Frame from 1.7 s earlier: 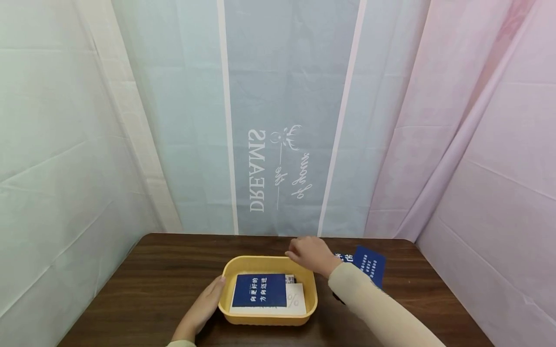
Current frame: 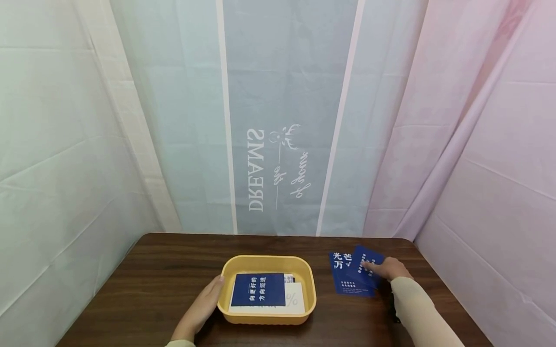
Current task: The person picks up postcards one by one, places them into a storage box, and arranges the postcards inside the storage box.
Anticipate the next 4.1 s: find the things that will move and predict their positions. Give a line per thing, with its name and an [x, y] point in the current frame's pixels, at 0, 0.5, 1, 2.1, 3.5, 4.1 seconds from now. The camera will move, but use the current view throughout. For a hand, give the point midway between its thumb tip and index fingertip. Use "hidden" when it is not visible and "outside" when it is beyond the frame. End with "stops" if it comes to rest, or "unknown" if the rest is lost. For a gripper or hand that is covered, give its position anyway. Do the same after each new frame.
blue postcard with three small text lines: [367, 266] [364, 265] [365, 266] hidden [303, 257] [283, 273]

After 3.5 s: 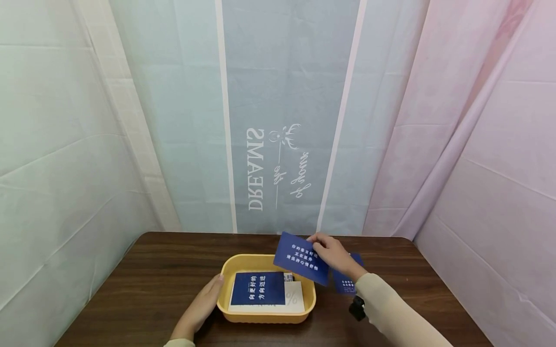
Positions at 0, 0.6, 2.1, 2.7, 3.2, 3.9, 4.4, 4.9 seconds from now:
blue postcard with three small text lines: [302, 258] [282, 276] [278, 289] [278, 293] stops
right hand: [314, 245] [292, 260] [290, 283] [289, 281] [289, 279] [301, 259] [331, 256] [355, 270]

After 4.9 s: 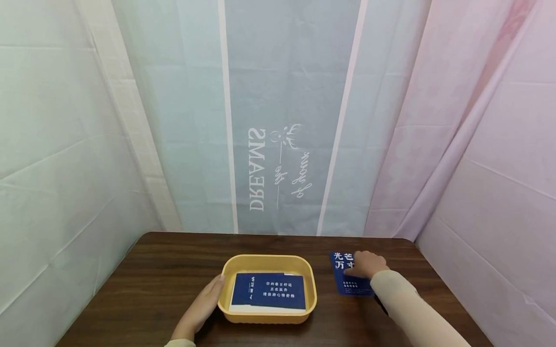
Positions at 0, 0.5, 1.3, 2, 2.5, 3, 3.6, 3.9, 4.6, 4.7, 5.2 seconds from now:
blue postcard with four large characters: [352, 274] [353, 274] [354, 275] [351, 260] [337, 256] [308, 257] [282, 264] [270, 270] [257, 287] [257, 290] [256, 294]
right hand: [357, 270] [365, 275] [368, 272] [368, 247] [351, 245] [323, 244] [291, 252] [279, 259] [265, 273] [264, 276] [264, 289]

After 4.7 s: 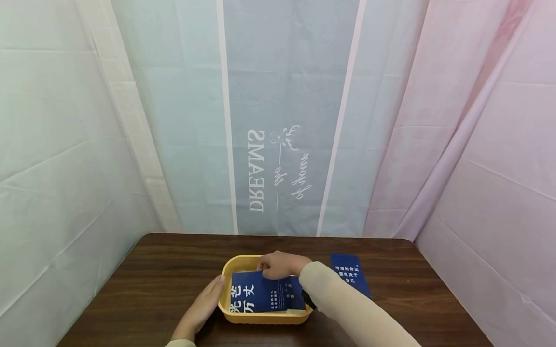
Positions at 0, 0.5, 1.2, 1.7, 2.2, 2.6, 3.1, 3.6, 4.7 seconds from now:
right hand: [264, 278] [265, 290] [264, 297] [263, 296] [275, 271] [303, 252] [340, 261] [360, 272] [363, 280]

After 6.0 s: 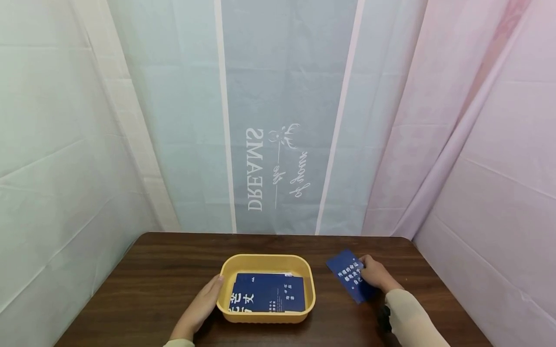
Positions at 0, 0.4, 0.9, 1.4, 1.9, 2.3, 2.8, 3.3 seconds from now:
blue postcard with quoted text: [352, 276] [344, 253] [320, 247] [291, 254] [280, 286] [277, 292] [276, 295] hidden
right hand: [367, 267] [361, 242] [334, 232] [299, 240] [279, 268] [277, 278] [280, 291] unknown

